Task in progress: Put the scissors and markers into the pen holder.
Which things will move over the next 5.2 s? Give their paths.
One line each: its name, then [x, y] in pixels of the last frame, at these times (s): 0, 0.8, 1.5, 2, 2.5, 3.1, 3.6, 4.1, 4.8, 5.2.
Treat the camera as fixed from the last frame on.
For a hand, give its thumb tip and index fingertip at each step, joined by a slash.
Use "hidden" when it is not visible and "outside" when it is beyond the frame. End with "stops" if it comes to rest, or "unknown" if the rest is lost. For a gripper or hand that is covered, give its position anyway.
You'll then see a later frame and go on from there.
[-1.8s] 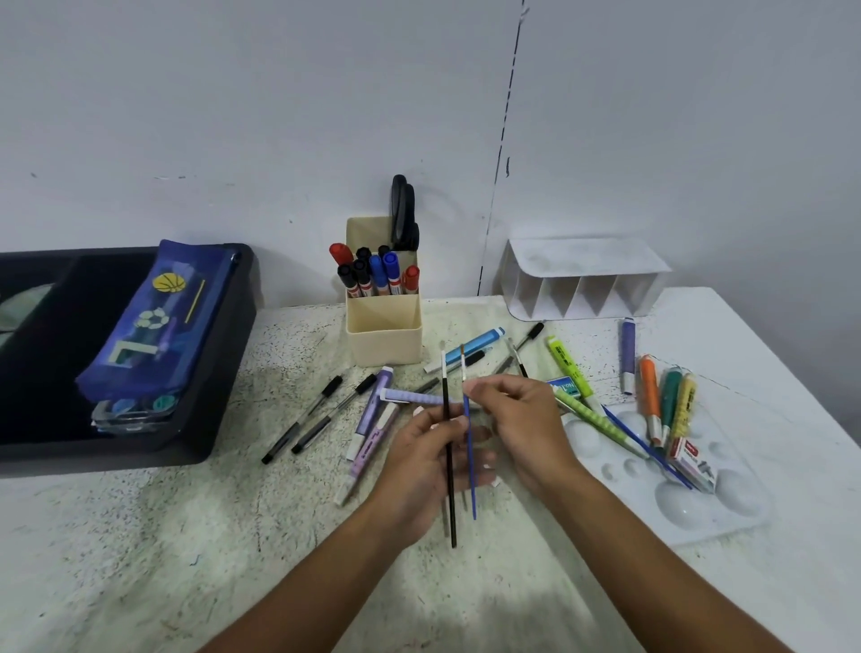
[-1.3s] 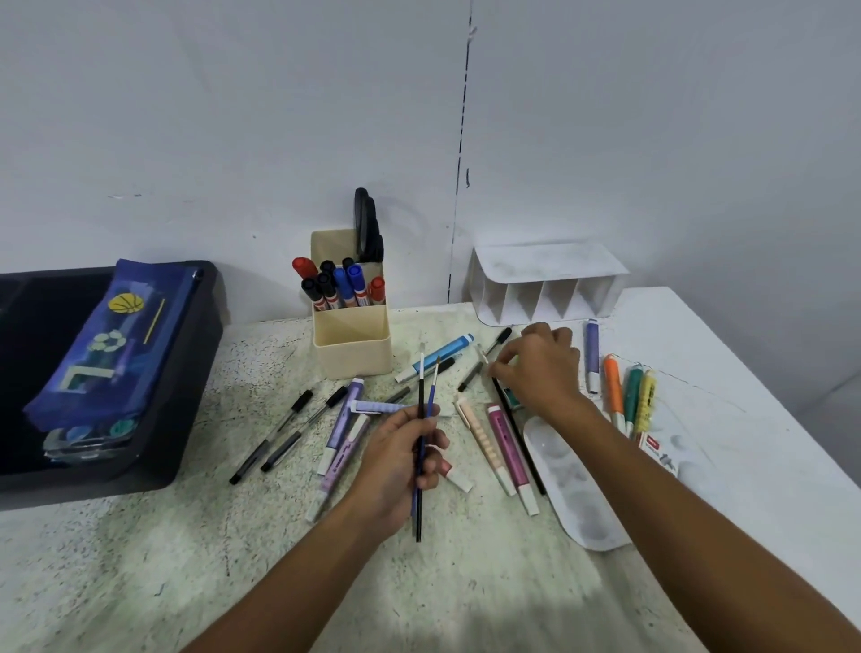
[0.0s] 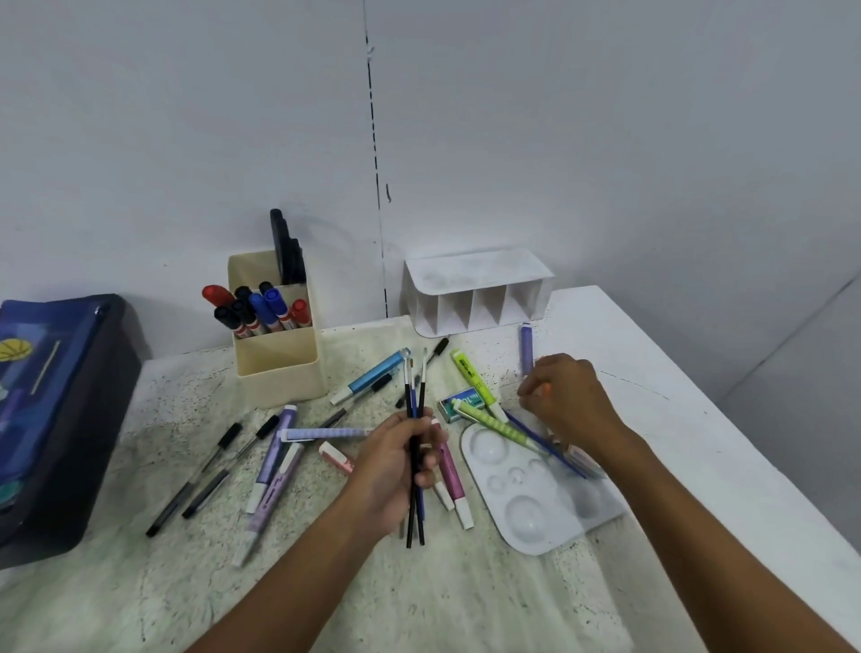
black paintbrush: [410, 451] [416, 440] [271, 353] [157, 183] [213, 246] [210, 268] stops
blue paintbrush: [416, 444] [422, 440] [280, 334] [168, 183] [223, 245] hidden hidden hidden hidden hidden
black paintbrush: [420, 451] [422, 446] [291, 347] [178, 186] [231, 247] hidden hidden hidden hidden hidden
blue paintbrush: [543, 442] [521, 380] [338, 321] [218, 196] hidden hidden hidden hidden hidden hidden
black ballpoint pen: [231, 466] [231, 466] [231, 466] [231, 466] [231, 466] [231, 466] [231, 466] [231, 466] [231, 466] [223, 483]
left hand: [432, 426]/[436, 420] [431, 412]/[443, 405] [299, 339]/[302, 333] [184, 197]/[180, 184] [231, 260]/[231, 246] [189, 309]/[190, 271] [279, 384]/[245, 333] [244, 456]/[241, 411] [199, 490]/[194, 485] [173, 481]/[179, 486]
right hand: [519, 400]/[515, 401] [514, 367]/[510, 372] [340, 293]/[333, 312] [239, 181]/[230, 191] [236, 231]/[230, 222] [324, 282]/[314, 256] [305, 383]/[297, 317] [322, 448]/[315, 413] [302, 443]/[285, 433] [246, 450]/[239, 444]

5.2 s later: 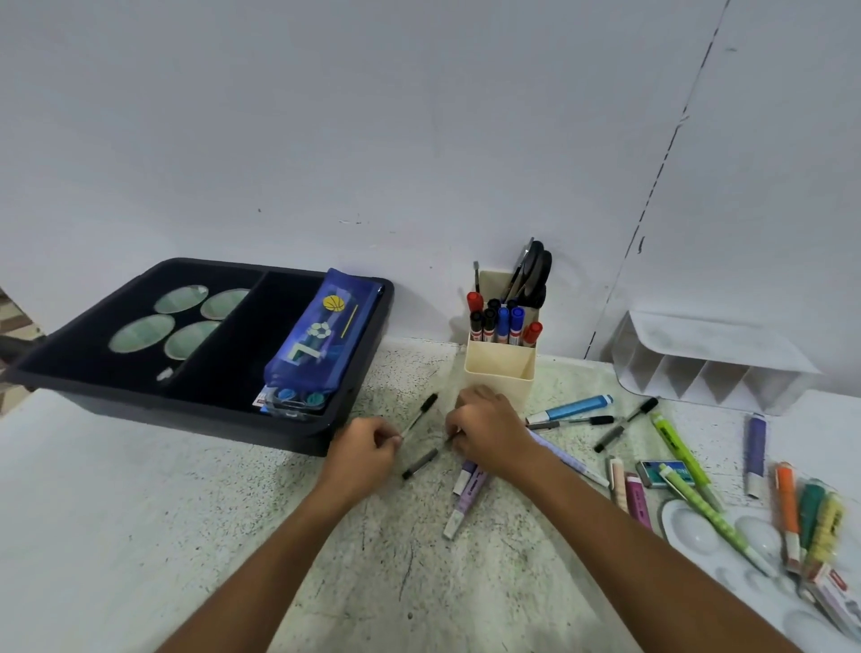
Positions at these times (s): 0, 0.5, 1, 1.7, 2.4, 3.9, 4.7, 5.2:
black ballpoint pen: [409, 427] [427, 420] [493, 467] [509, 451] [570, 457] [494, 346] [466, 377] [476, 363]
black ballpoint pen: [433, 454] [454, 445] [503, 462] [532, 451] [594, 457] [511, 341] [492, 362] [489, 364]
black ballpoint pen: [572, 421] [572, 421] [572, 421] [564, 420] [600, 454] hidden [505, 363] [499, 365]
black ballpoint pen: [626, 424] [626, 424] [626, 424] [626, 424] [632, 428] [550, 337] [518, 366] [509, 366]
left hand: [399, 436]/[403, 441] [427, 444]/[437, 436] [507, 464]/[520, 466] [531, 441]/[539, 434] [604, 452]/[605, 445] [512, 353]/[516, 336] [504, 371]/[496, 352] [479, 369]/[483, 350]
right hand: [452, 434]/[445, 426] [481, 438]/[467, 423] [501, 422]/[502, 413] [591, 426]/[593, 419] [627, 371]/[632, 387] [554, 341]/[556, 332] [513, 376]/[503, 352] [494, 373]/[489, 352]

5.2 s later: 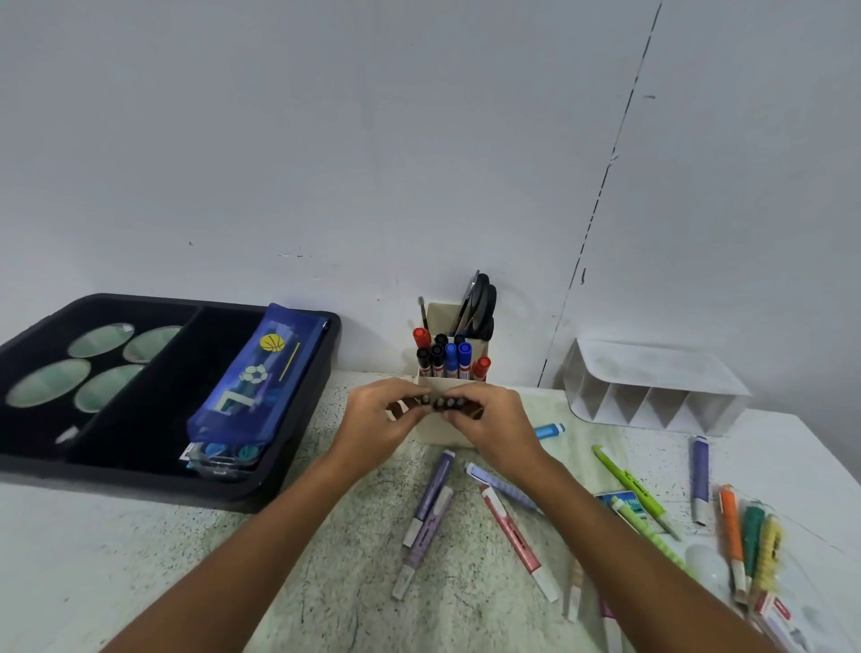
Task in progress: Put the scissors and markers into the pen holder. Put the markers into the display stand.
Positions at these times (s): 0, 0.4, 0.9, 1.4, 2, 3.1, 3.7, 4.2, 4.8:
bunch of black pens: hidden hidden hidden [488, 404] [483, 406] [432, 403] stops
white display stand: [655, 386] [655, 386] [655, 386] [655, 386] [655, 386] [655, 386] [655, 386] [650, 384] [622, 365]
left hand: [429, 408]/[432, 388] [422, 421]/[418, 382] [434, 425]/[421, 384] [471, 428]/[456, 395] [491, 423]/[487, 392] [432, 421]/[427, 377] [583, 385]/[562, 336] [641, 410]/[607, 358] [669, 368]/[630, 279]
right hand: [444, 411]/[439, 389] [448, 420]/[451, 374] [470, 426]/[476, 391] [553, 415]/[564, 384] [508, 406]/[477, 380] [443, 416]/[438, 390] [552, 382]/[562, 342] [724, 385]/[737, 375] [689, 405]/[677, 394]

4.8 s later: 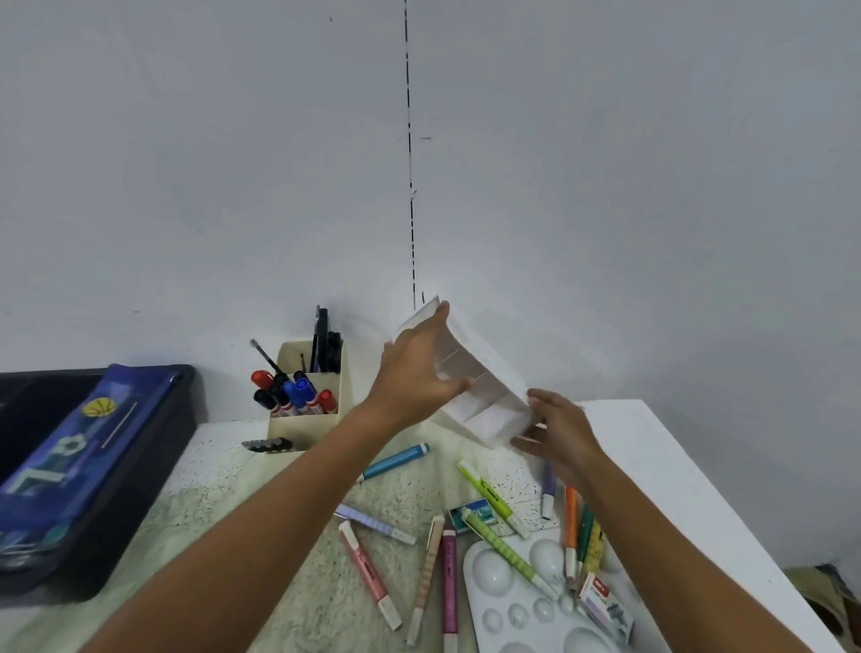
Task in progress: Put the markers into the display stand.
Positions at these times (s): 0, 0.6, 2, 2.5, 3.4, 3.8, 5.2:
white display stand: [468, 377] [488, 377] [421, 368] [407, 383] stops
blue marker: [393, 462] [393, 462] [393, 462] [393, 462] [381, 488] [422, 459] [375, 279]
lime green marker: [491, 497] [491, 497] [491, 497] [491, 497] [491, 497] [491, 497] [449, 274]
left hand: [481, 376]/[444, 298] [502, 400]/[524, 313] [387, 399]/[390, 329] [388, 395]/[377, 312] [375, 501]/[377, 459] [413, 484]/[414, 460] [379, 278]/[367, 235]
right hand: [530, 406]/[522, 397] [496, 431]/[503, 373] [440, 399]/[456, 335] [434, 401]/[439, 320] [416, 482]/[413, 472] [435, 450]/[432, 429] [462, 274]/[464, 265]

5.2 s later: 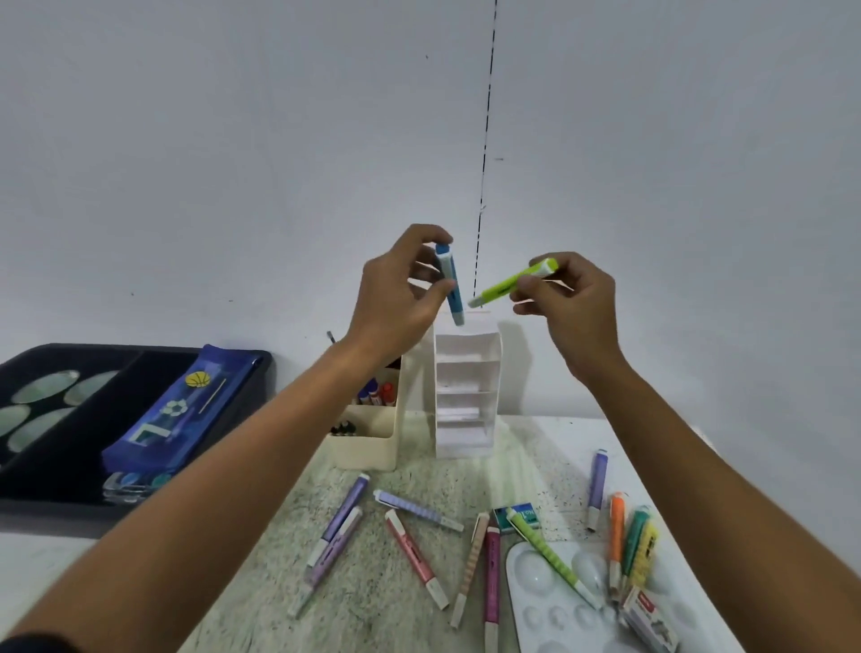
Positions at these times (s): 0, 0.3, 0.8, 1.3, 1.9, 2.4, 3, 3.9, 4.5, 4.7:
blue marker: [449, 283] [471, 310] [479, 327] stops
lime green marker: [514, 283] [495, 321] stops
coral red marker: [416, 557] [416, 557] [416, 557] [416, 557] [416, 557] [412, 571] [420, 533] [443, 313] [450, 324] [452, 329]
periwinkle patterned marker: [418, 510] [418, 510] [418, 510] [418, 510] [418, 510] [391, 495] [453, 473] [467, 312] [466, 328] [466, 328]
left hand: [451, 282]/[446, 243] [471, 319]/[472, 302] [472, 352]/[467, 293] [446, 377]/[435, 338] [409, 537]/[394, 513] [411, 545]/[393, 520] [411, 511]/[403, 469] [449, 323]/[447, 306] [455, 336]/[456, 316] [459, 334]/[461, 321]
right hand: [526, 284]/[528, 276] [490, 330]/[484, 318] [486, 355]/[494, 310] [484, 391]/[489, 364] [408, 486]/[402, 477] [407, 485]/[408, 489] [468, 444]/[459, 431] [457, 317]/[456, 318] [472, 350]/[474, 296] [483, 352]/[480, 322]

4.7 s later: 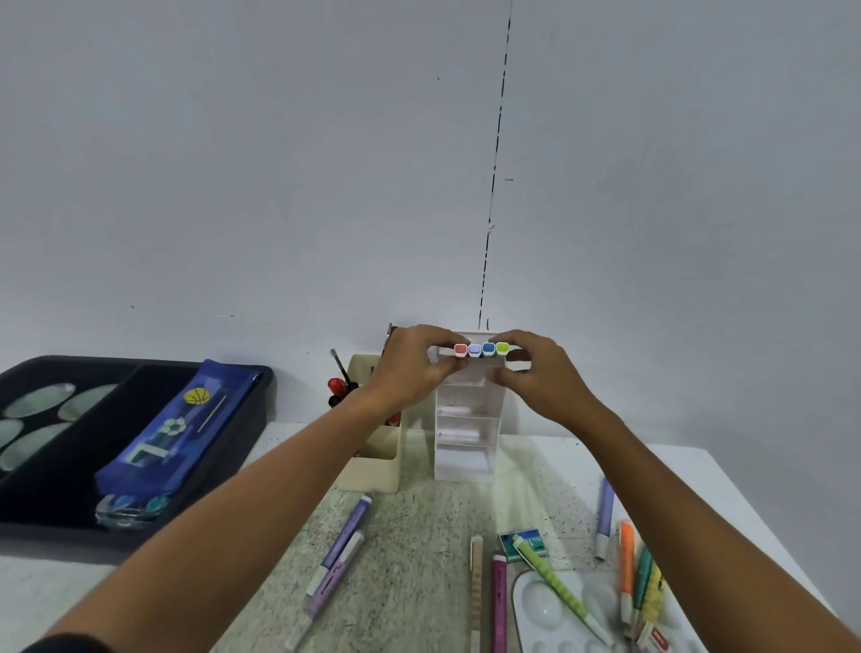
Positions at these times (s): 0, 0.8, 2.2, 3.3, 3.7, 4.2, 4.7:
purple marker: [339, 543] hidden [326, 538] [457, 379] [476, 379] stops
lilac marker: [327, 587] [327, 587] [379, 554] [514, 373] [498, 379] stops
left hand: [466, 355]/[468, 342] [374, 504]/[377, 503] [361, 512]/[370, 498] [467, 379]/[464, 363] [488, 383]/[490, 360] [478, 384]/[488, 362] [474, 397]/[485, 360]
right hand: [490, 373]/[488, 342] [445, 481]/[434, 470] [389, 547]/[400, 536] [525, 383]/[525, 367] [489, 378]/[485, 371] [489, 378]/[485, 373] [493, 399]/[484, 376]

